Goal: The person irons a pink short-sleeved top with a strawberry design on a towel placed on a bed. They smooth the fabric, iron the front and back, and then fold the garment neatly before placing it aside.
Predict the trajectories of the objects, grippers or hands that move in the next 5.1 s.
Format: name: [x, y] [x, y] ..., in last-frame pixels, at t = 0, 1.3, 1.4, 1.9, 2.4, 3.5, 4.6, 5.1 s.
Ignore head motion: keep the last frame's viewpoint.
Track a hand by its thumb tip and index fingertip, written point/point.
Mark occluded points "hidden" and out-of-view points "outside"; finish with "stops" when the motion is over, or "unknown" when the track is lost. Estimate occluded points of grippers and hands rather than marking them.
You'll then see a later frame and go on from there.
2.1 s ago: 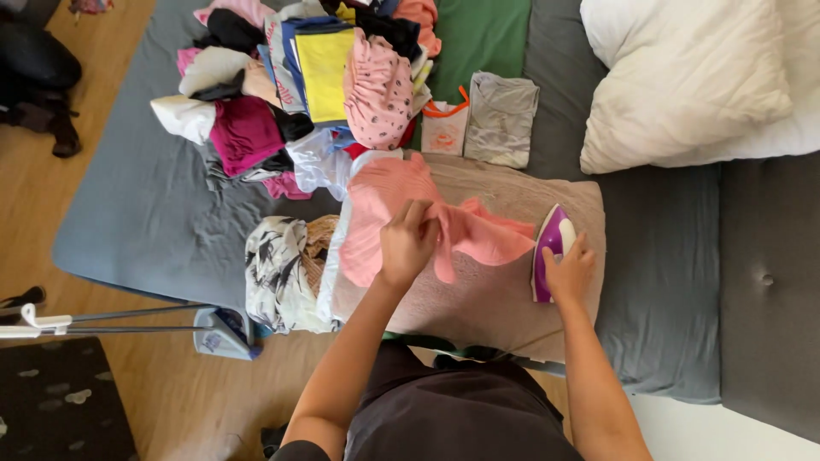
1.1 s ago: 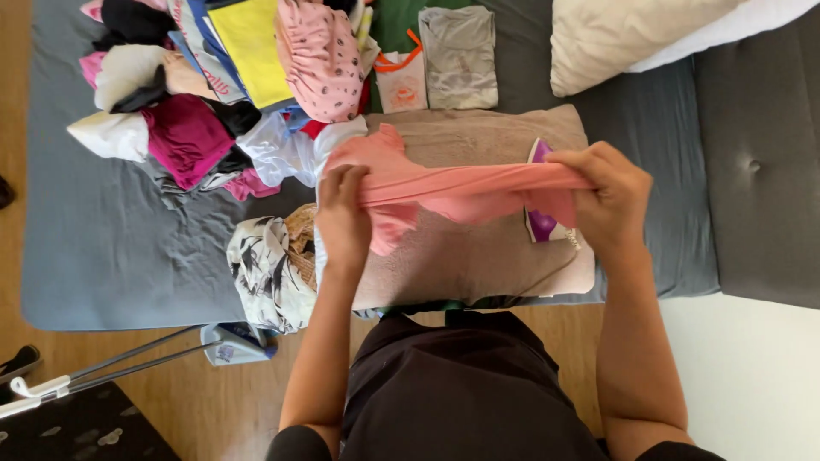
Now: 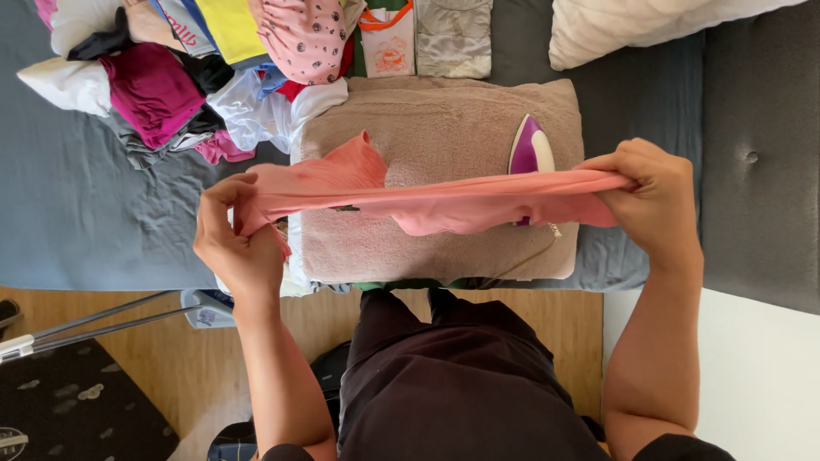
pink top with strawberry design: [429, 199] [435, 158] [416, 167] [413, 185] [413, 189] [409, 163] [404, 167] [408, 170]
left hand: [259, 228]/[249, 189] [228, 180]/[211, 176] [259, 235]/[282, 212] [328, 270]/[344, 262] [323, 275]/[336, 263] [321, 197]/[307, 192] [295, 216]/[279, 214] [322, 224]/[303, 234]
right hand: [594, 187]/[581, 166] [657, 136]/[663, 125] [594, 176]/[588, 180] [517, 260]/[503, 252] [518, 264]/[508, 259] [505, 202]/[519, 179] [457, 231]/[447, 209] [466, 229]/[445, 209]

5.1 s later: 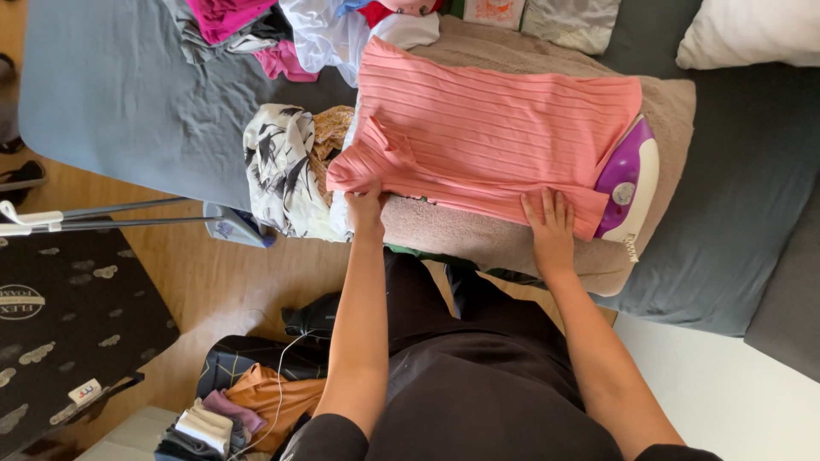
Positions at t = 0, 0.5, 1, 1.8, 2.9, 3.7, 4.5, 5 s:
pink top with strawberry design: [487, 141] [477, 148] [479, 145] [480, 144] [476, 152] [475, 169] [472, 173] [469, 172]
left hand: [377, 178]/[354, 184] [360, 189]/[316, 198] [474, 220]/[476, 188] [473, 162]/[461, 125] [497, 104]/[506, 85] [397, 100]/[406, 91] [356, 138]/[365, 129] [373, 159]/[373, 127]
right hand: [537, 221]/[521, 195] [537, 243]/[532, 206] [518, 236]/[533, 207] [516, 173]/[532, 141] [547, 107]/[556, 81] [595, 141]/[594, 148] [596, 170]/[599, 162] [566, 179]/[575, 175]

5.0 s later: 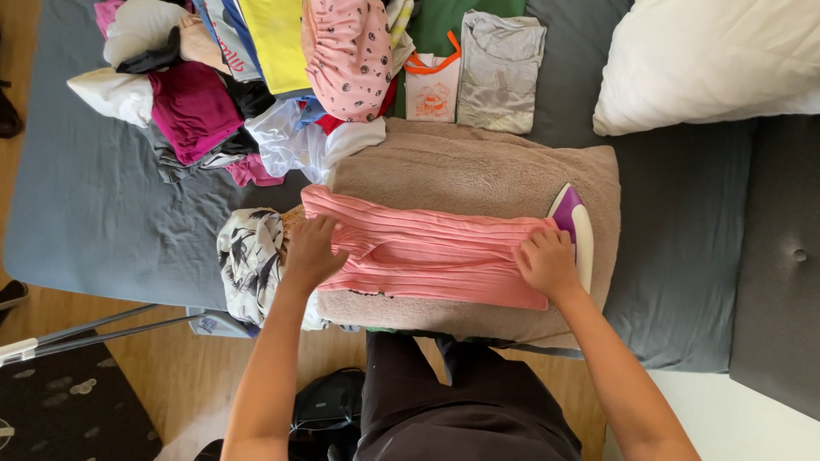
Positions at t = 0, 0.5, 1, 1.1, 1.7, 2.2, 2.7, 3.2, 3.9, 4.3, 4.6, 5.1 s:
pink top with strawberry design: [429, 254] [433, 250] [432, 247] [433, 246] [428, 241] [424, 237] [426, 236] [421, 242] [425, 244] stops
purple and white iron: [574, 233] [574, 233] [574, 233] [574, 233] [586, 246] [493, 244] [526, 256] [584, 246] [575, 242] [562, 241] [557, 249] [560, 262]
left hand: [342, 250]/[339, 224] [361, 209]/[353, 198] [424, 238]/[417, 210] [422, 234]/[411, 207] [460, 236]/[454, 208] [441, 236]/[437, 209] [441, 236]/[437, 208] [511, 314]/[537, 278] [520, 277]/[533, 259] [517, 273]/[527, 252] stops
right hand: [514, 251]/[523, 246] [512, 230]/[523, 222] [440, 238]/[443, 212] [468, 234]/[484, 209] [589, 245]/[614, 237] [488, 248]/[509, 232] [530, 259]/[552, 250] [589, 244]/[610, 231] [579, 237]/[596, 225] [568, 235]/[586, 227] [559, 244]/[580, 239] [560, 238]/[566, 207]

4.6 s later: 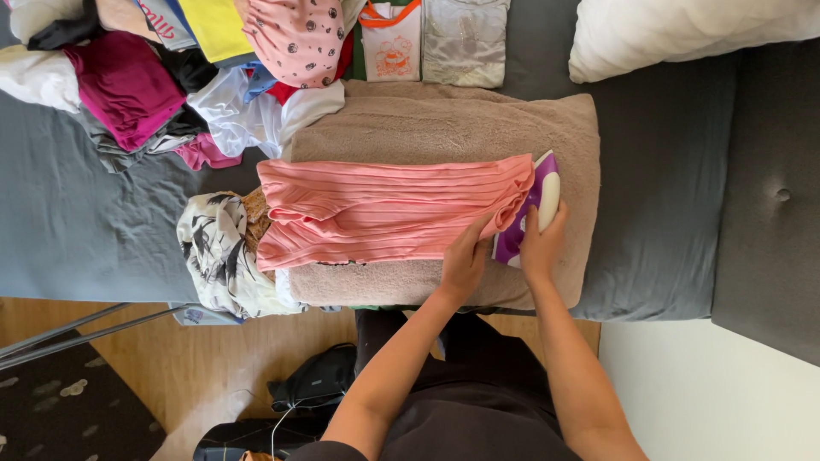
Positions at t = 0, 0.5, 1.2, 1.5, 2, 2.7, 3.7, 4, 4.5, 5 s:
pink top with strawberry design: [391, 211] [393, 214] [451, 227] [372, 231] [366, 226] [405, 252] [425, 222] [430, 223] [435, 230] [436, 240]
left hand: [487, 235]/[495, 214] [484, 238]/[499, 217] [541, 287]/[541, 265] [419, 286]/[398, 269] [350, 248]/[336, 223] [457, 186]/[456, 174] [374, 284]/[392, 267] [393, 261]/[371, 239] [406, 266]/[382, 249] [411, 243]/[399, 234]
right hand: [533, 205]/[555, 198] [533, 198]/[537, 164] [603, 180]/[582, 167] [429, 175]/[406, 176] [369, 246]/[361, 215] [422, 278]/[438, 240] [474, 289]/[468, 291] [470, 261]/[488, 245] [462, 273]/[493, 267] [470, 234]/[480, 230]

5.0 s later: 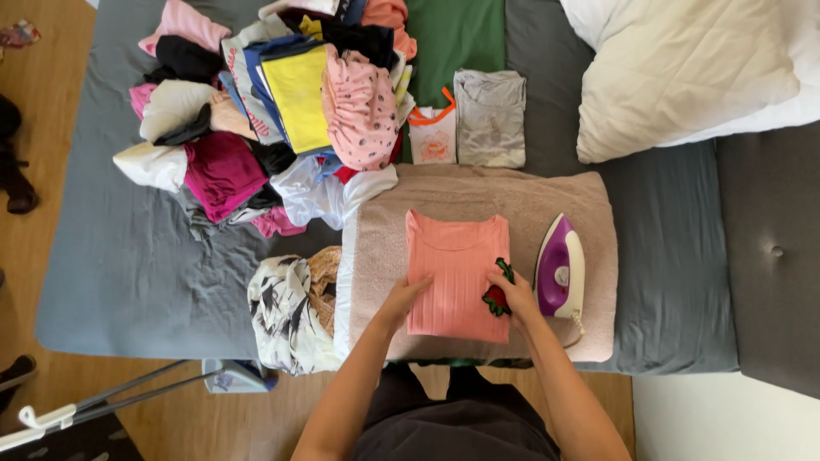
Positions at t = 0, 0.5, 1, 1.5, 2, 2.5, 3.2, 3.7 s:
pink top with strawberry design: [457, 278] [500, 140] [484, 105] [485, 112] [483, 100] stops
purple and white iron: [560, 269] [560, 269] [560, 269] [560, 269] [548, 249] [456, 241] [372, 247] [374, 255]
left hand: [437, 278]/[425, 274] [477, 128]/[453, 97] [465, 149]/[466, 126] [461, 152]/[464, 133] [492, 216]/[489, 208] [473, 248]/[464, 244] [375, 238]/[369, 240] [386, 260]/[372, 257]
right hand: [487, 273]/[494, 272] [527, 134]/[544, 116] [510, 154]/[528, 140] [512, 167]/[516, 165] [550, 235]/[567, 248] [455, 264]/[460, 245] [385, 249]/[384, 248] [362, 178]/[367, 175]

